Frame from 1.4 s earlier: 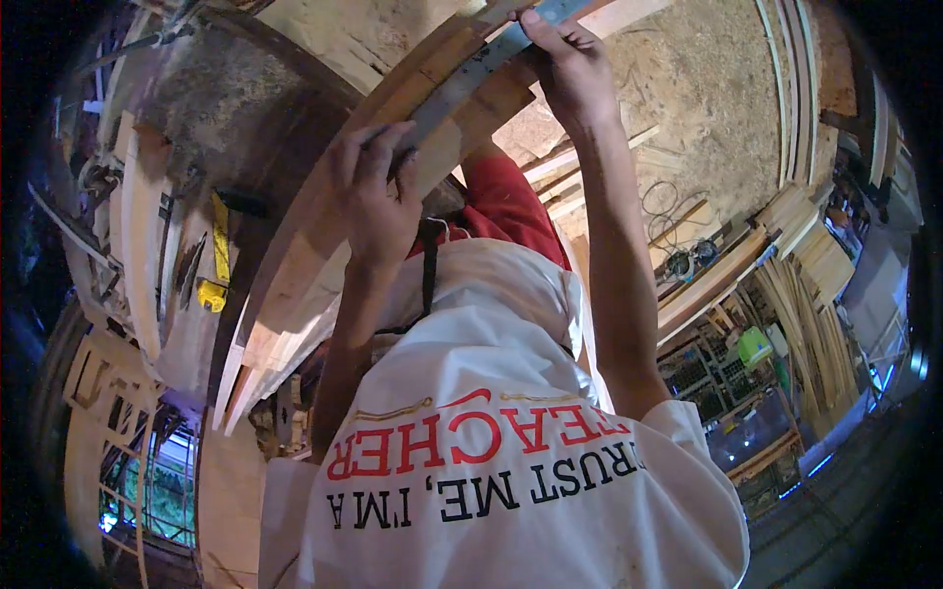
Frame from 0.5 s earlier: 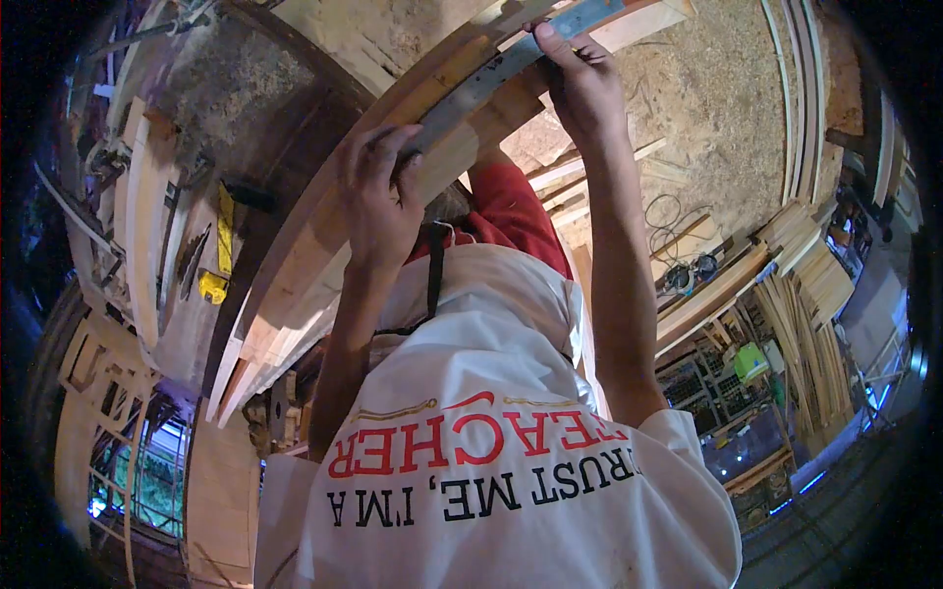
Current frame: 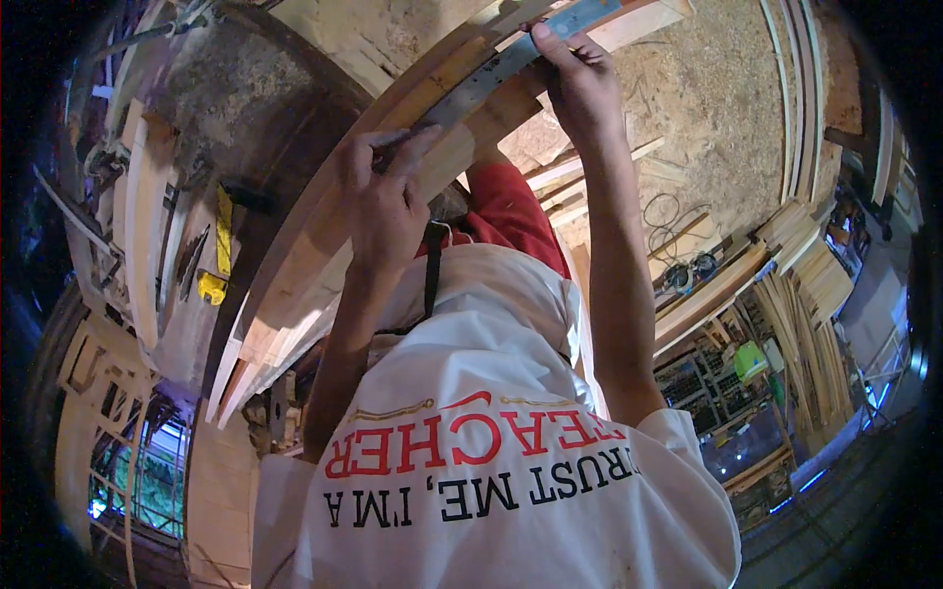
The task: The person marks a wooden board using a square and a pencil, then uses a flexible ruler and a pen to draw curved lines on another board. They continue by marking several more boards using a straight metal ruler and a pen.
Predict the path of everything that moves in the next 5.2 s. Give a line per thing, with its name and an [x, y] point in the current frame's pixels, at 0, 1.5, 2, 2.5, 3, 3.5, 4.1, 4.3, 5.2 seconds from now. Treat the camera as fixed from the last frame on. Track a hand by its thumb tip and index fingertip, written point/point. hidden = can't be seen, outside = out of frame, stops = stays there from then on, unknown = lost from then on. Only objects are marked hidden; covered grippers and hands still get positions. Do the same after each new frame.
flat steel ruler: [497, 69] [477, 85] [470, 92] [472, 90] [479, 83] [483, 76] [524, 65] [549, 119] [668, 116]
short wooden board: [333, 218] [333, 218] [333, 218] [333, 218] [333, 218] [333, 218] [333, 218] [353, 226] [86, 379]
left hand: [418, 157]/[429, 128] [464, 163]/[448, 113] [461, 160]/[448, 119] [464, 164]/[451, 124] [464, 168]/[450, 117] [463, 165]/[449, 114] [448, 179]/[449, 122] [402, 235]/[355, 162] unknown
right hand: [539, 32]/[530, 51] [487, 76]/[452, 55] [467, 62]/[446, 54] [470, 64]/[453, 54] [481, 55]/[466, 49] [454, 77]/[431, 70] [558, 38]/[538, 26] [632, 95]/[618, 83] [673, 186]/[662, 182]

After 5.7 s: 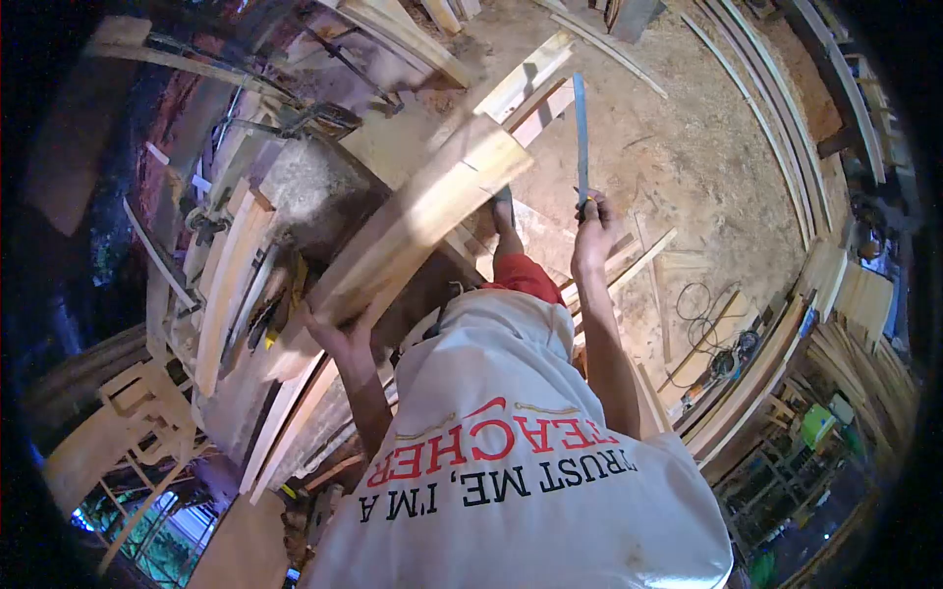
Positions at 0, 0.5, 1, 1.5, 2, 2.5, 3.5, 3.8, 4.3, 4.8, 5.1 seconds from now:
flat steel ruler: [582, 144] [556, 127] [541, 106] [531, 182] [536, 199] [524, 196] [528, 197] [528, 196] [528, 196] [539, 206] [533, 201]
short wooden board: [405, 236] [400, 279] [407, 265] [413, 251] [415, 239] stops
yellow pen: hidden hidden hidden hidden hidden hidden hidden hidden [563, 194] [494, 183] [500, 170]
left hand: [292, 294]/[313, 275] [322, 316]/[318, 301] [376, 306]/[371, 291] [429, 261]/[394, 224] [432, 247]/[419, 205] [470, 167]/[466, 144] [471, 153]/[464, 148] stops
right hand: [588, 197]/[583, 188] [558, 168]/[549, 170] [548, 141]/[551, 148] [558, 209]/[573, 206] [564, 225]/[578, 223] [550, 218]/[568, 213] [548, 216]/[565, 213] [548, 217]/[565, 212] [555, 192]/[563, 188] [485, 177]/[492, 174] [495, 173]/[495, 167]

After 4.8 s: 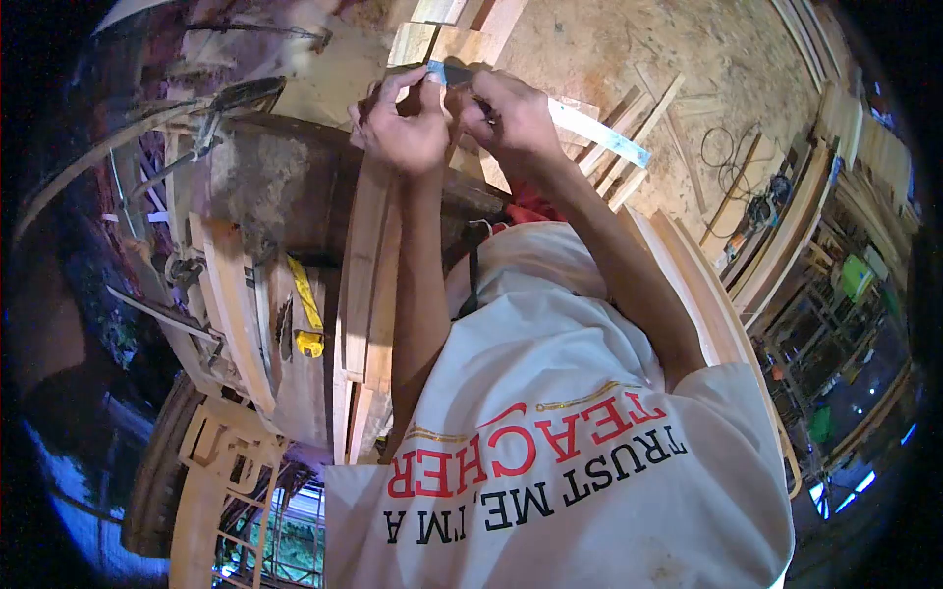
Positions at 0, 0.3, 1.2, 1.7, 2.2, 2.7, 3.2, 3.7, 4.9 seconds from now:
flat steel ruler: [551, 112] [541, 107] [564, 115] [481, 151] [388, 247] hidden hidden hidden hidden
yellow pen: [483, 106] [487, 86] hidden hidden [623, 245] [657, 176] [758, 108] [827, 55] hidden
left hand: [435, 73]/[421, 67] [434, 74]/[422, 70] [429, 72]/[422, 65] [401, 151]/[378, 128] [349, 260]/[332, 262] [393, 160]/[369, 163] [440, 52]/[407, 58] outside unknown
right hand: [468, 103]/[476, 95] [479, 93]/[476, 84] [496, 94]/[495, 84] [521, 160]/[522, 148] [618, 257]/[614, 239] [659, 182]/[651, 168] [758, 111]/[750, 102] [829, 52]/[821, 49] unknown

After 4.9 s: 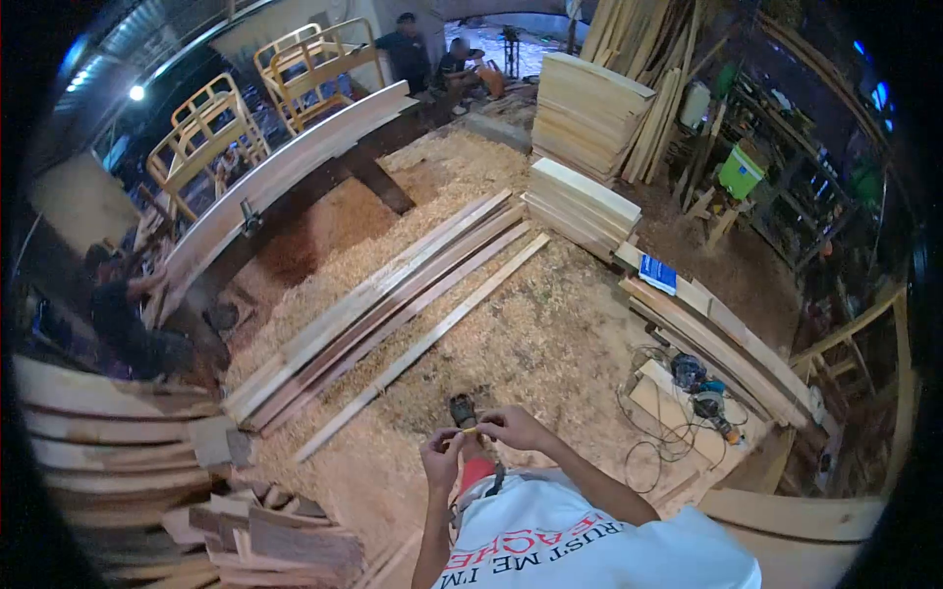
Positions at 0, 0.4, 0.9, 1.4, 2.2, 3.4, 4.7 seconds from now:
yellow pen: [469, 430] [447, 307] [492, 213] [532, 127] [481, 144] [500, 166] [502, 182]
left hand: [460, 431]/[460, 429] [438, 307]/[438, 302] [473, 219]/[471, 221] [472, 170]/[471, 177] [476, 151]/[480, 153] [493, 167]/[494, 176] [495, 167]/[499, 171]
right hand: [478, 425]/[480, 425] [459, 301]/[461, 309] [493, 209]/[494, 214] [536, 127]/[534, 131] [489, 140]/[489, 150] [503, 156]/[508, 168] [503, 187]/[505, 193]

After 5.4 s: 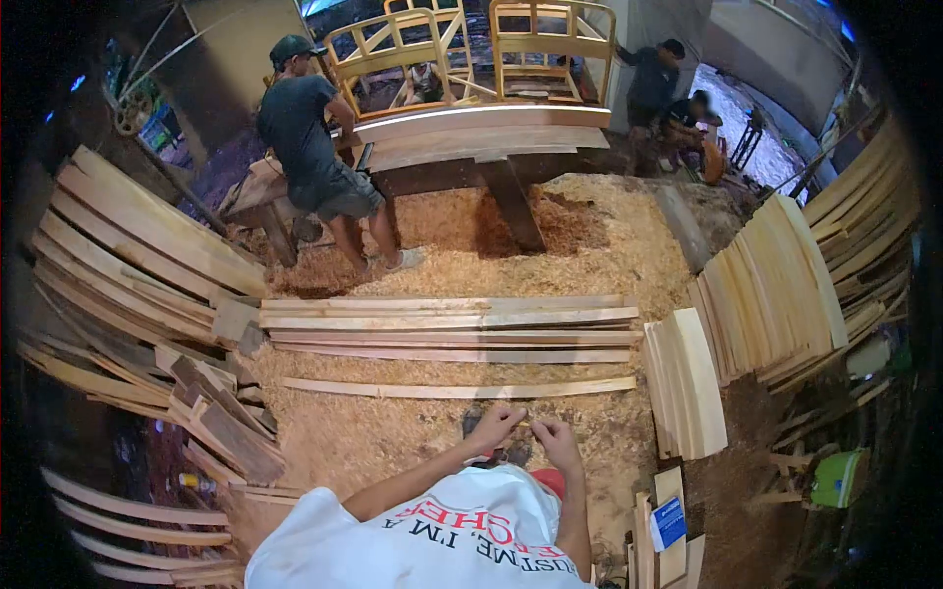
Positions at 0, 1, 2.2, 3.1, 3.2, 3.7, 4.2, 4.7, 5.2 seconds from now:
yellow pen: [529, 420] [541, 426] [546, 431] [540, 433] [538, 435] [535, 426] [572, 361] [632, 315] [732, 290]
left hand: [524, 408]/[516, 426] [542, 429]/[539, 432] [537, 427]/[548, 427] [531, 419]/[527, 428] [531, 419]/[527, 428] [534, 407]/[526, 418] [569, 337]/[562, 351] [634, 302]/[625, 314] [607, 87]/[603, 95]
right hand: [532, 421]/[527, 429] [546, 427]/[543, 424] [553, 434]/[550, 430] [550, 433]/[548, 436] [549, 431]/[547, 437] [541, 431]/[540, 434] [577, 360]/[576, 371] [643, 317]/[642, 327] [732, 285]/[727, 290]

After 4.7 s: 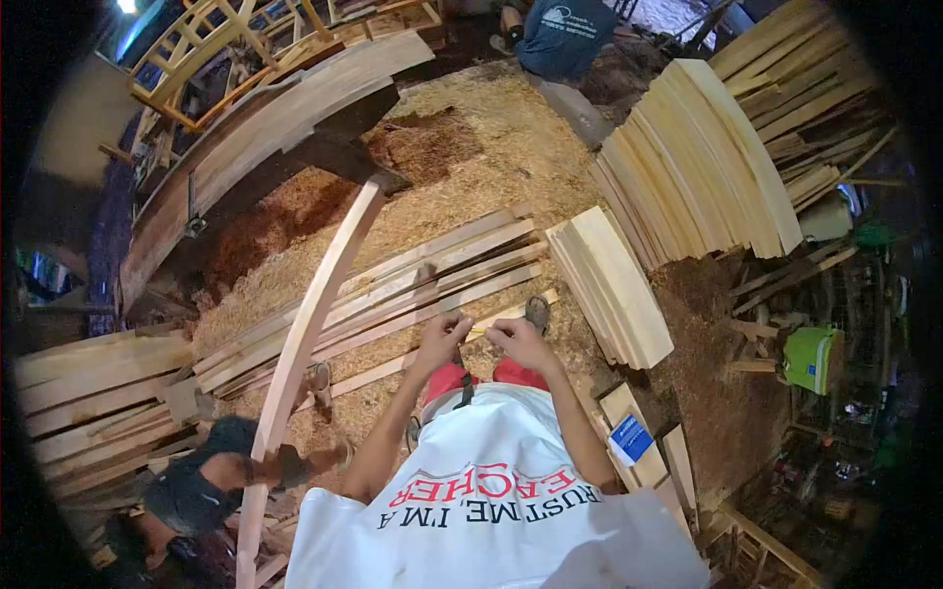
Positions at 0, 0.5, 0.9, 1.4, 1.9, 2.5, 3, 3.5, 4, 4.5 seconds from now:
yellow pen: [477, 331] [623, 244] [619, 264] [541, 297] [452, 362] [402, 387] [353, 391] [314, 392] hidden hidden
left hand: [474, 319]/[467, 334] [325, 41]/[326, 54] [523, 204]/[516, 206] [526, 293]/[522, 299] [432, 346]/[440, 345] [377, 384]/[385, 386] [388, 403]/[393, 400] [299, 395]/[297, 391] [293, 386]/[294, 385] [258, 308]/[260, 305]
right hand: [492, 331]/[497, 338] [622, 238]/[616, 244] [619, 258]/[613, 262] [548, 292]/[547, 294] [456, 369]/[465, 368] [405, 387]/[412, 384] [392, 357]/[399, 353] [308, 326]/[317, 326] [282, 254]/[284, 258] [238, 169]/[239, 174]

